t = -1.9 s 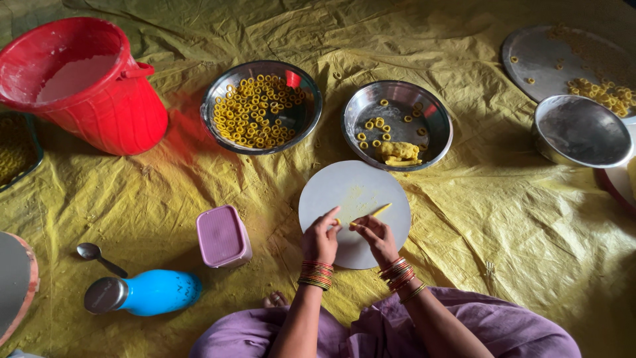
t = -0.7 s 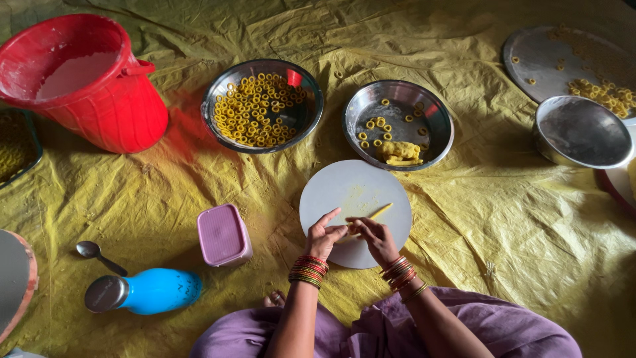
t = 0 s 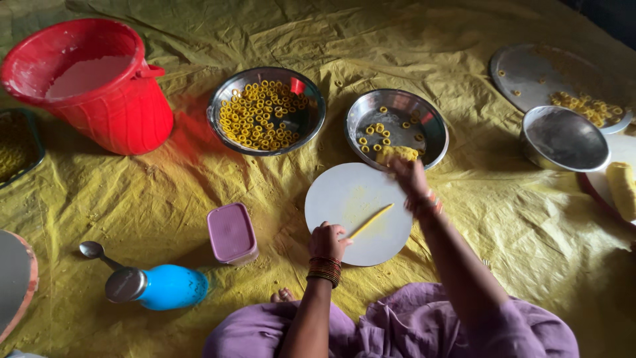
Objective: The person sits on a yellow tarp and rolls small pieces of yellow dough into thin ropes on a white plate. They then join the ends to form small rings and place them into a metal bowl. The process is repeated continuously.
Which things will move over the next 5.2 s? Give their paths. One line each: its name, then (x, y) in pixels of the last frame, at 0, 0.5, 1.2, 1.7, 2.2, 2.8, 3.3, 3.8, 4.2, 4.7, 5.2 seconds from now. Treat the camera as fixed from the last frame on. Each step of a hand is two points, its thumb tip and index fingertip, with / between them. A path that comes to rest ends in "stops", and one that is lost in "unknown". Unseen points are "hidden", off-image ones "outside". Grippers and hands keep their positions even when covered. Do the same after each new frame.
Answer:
thin yellow dough rope: (371, 221) (368, 221) (367, 222) (367, 217) (360, 208) (360, 207) (360, 214) (365, 220) (362, 208) (369, 221) (369, 224)
small yellow dough ring: (367, 198) (392, 123) stops
left hand: (350, 242)/(343, 233) (333, 231)/(336, 229) (259, 226)/(255, 208) (303, 231)/(300, 225) (310, 233)/(307, 232) stops
right hand: (394, 156)/(384, 155) (351, 263)/(354, 224) (342, 275)/(352, 229) (346, 261)/(359, 218) (331, 240)/(347, 198) (334, 234)/(348, 197) (341, 248)/(349, 208) (351, 263)/(360, 221) (341, 241)/(354, 204) (346, 266)/(354, 225) (344, 271)/(351, 227)

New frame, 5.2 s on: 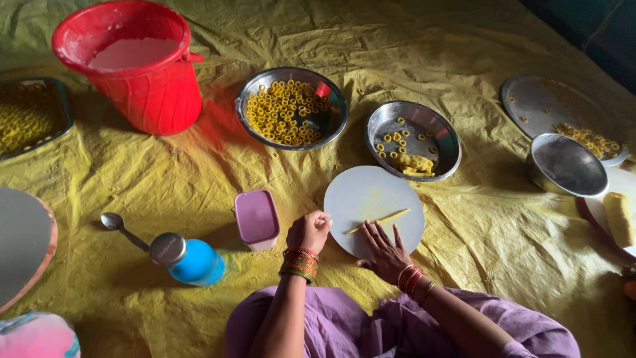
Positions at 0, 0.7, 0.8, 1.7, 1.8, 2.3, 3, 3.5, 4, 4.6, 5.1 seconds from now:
thin yellow dough rope: (380, 222) (379, 224) (379, 224) (375, 209) (377, 211) (385, 232) (389, 227) (385, 226) (388, 227) (387, 228) (384, 231)
left hand: (330, 221)/(326, 218) (329, 221)/(324, 219) (329, 221)/(324, 219) (327, 225)/(323, 224) (327, 224)/(323, 222) (357, 231)/(355, 226) (359, 235)/(357, 237) (364, 223)/(364, 220) (379, 227)/(380, 214) (373, 228)/(384, 220) (369, 226)/(376, 212)
right hand: (355, 263)/(364, 222) (364, 264)/(371, 225) (362, 267)/(369, 227) (339, 243)/(349, 208) (341, 247)/(351, 210) (382, 247)/(384, 224) (375, 241)/(374, 225) (377, 234)/(377, 227) (373, 240)/(373, 235) stops

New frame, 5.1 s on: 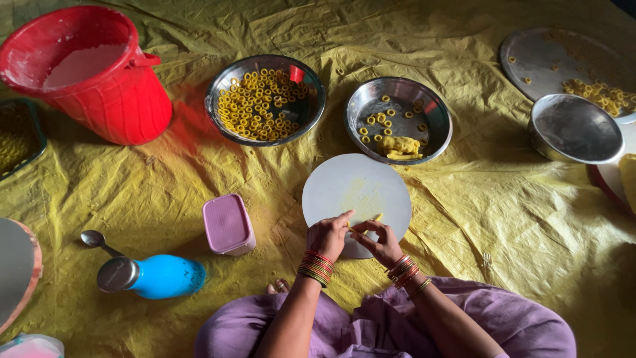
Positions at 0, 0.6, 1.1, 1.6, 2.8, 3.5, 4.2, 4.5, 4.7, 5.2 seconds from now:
small yellow dough ring: (347, 226) (338, 221) (342, 220) (344, 221) (347, 229) (346, 235) (404, 121) hidden hidden hidden
left hand: (346, 225)/(353, 209) (337, 223)/(335, 206) (341, 223)/(335, 207) (342, 223)/(334, 204) (342, 230)/(345, 212) (340, 228)/(341, 221) (341, 240)/(334, 229) (343, 259)/(336, 250) (349, 299)/(347, 294) (365, 315)/(361, 311)
right hand: (354, 237)/(352, 232) (348, 243)/(343, 232) (347, 246)/(340, 240) (355, 236)/(350, 230) (357, 232)/(351, 226) (354, 239)/(351, 234) (403, 136)/(410, 118) (373, 237)/(362, 222) (382, 241)/(372, 225) (360, 214)/(358, 214)

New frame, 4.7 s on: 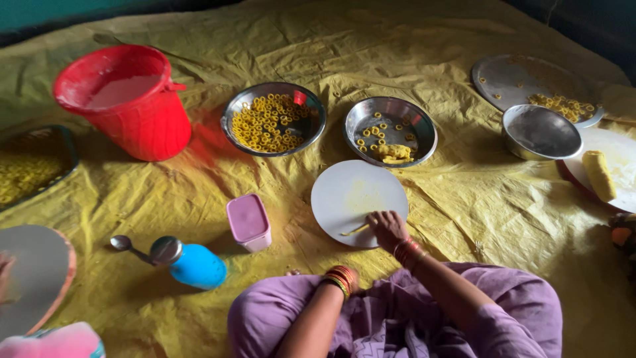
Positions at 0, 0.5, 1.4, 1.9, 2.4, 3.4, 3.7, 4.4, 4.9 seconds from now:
thin yellow dough rope: (362, 228) (354, 212) (349, 213) (349, 213) (346, 213) (354, 202) (352, 221) (360, 223) (364, 209)
left hand: (352, 286)/(350, 283) (368, 296)/(364, 296) (393, 285)/(384, 282) (386, 288)/(382, 283) (337, 228)/(336, 230) (326, 208)/(324, 210) (325, 207)/(322, 210) (321, 202)/(318, 204) (318, 199)/(317, 200)
right hand: (378, 230)/(369, 216) (358, 201)/(356, 202) (363, 263)/(359, 259) (363, 248)/(360, 243) (341, 242)/(353, 213) (340, 207)/(366, 187) (338, 243)/(356, 217) (369, 226)/(371, 212) (330, 216)/(351, 189)

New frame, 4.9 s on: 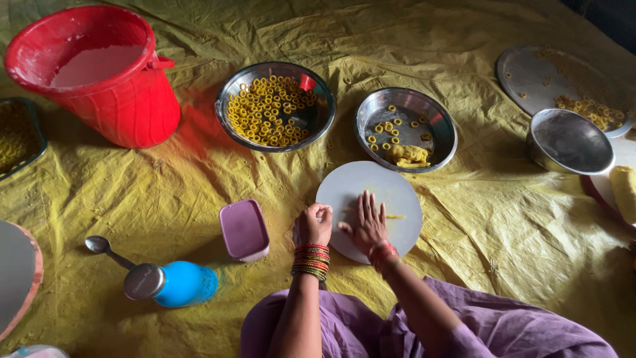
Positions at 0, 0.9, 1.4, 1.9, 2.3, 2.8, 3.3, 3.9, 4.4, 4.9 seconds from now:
thin yellow dough rope: (374, 215) (374, 232) (375, 216) (374, 213) (377, 230) (375, 225) stops
right hand: (339, 224)/(363, 195) (345, 263)/(371, 228) (346, 230)/(373, 202) (350, 216)/(374, 191) (354, 259)/(379, 225) (353, 251)/(380, 217) (345, 248)/(365, 213) (343, 236)/(365, 205) (340, 250)/(363, 217) (335, 246)/(352, 214)

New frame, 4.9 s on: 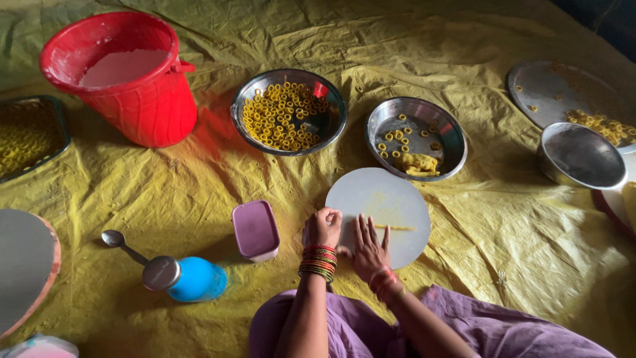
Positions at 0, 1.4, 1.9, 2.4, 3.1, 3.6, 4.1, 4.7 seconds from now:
right hand: (340, 248)/(358, 217) (342, 236)/(359, 211) (344, 230)/(363, 201) (349, 235)/(367, 209) (356, 243)/(372, 214) (351, 246)/(370, 216) (360, 263)/(379, 230) (361, 262)/(380, 232)

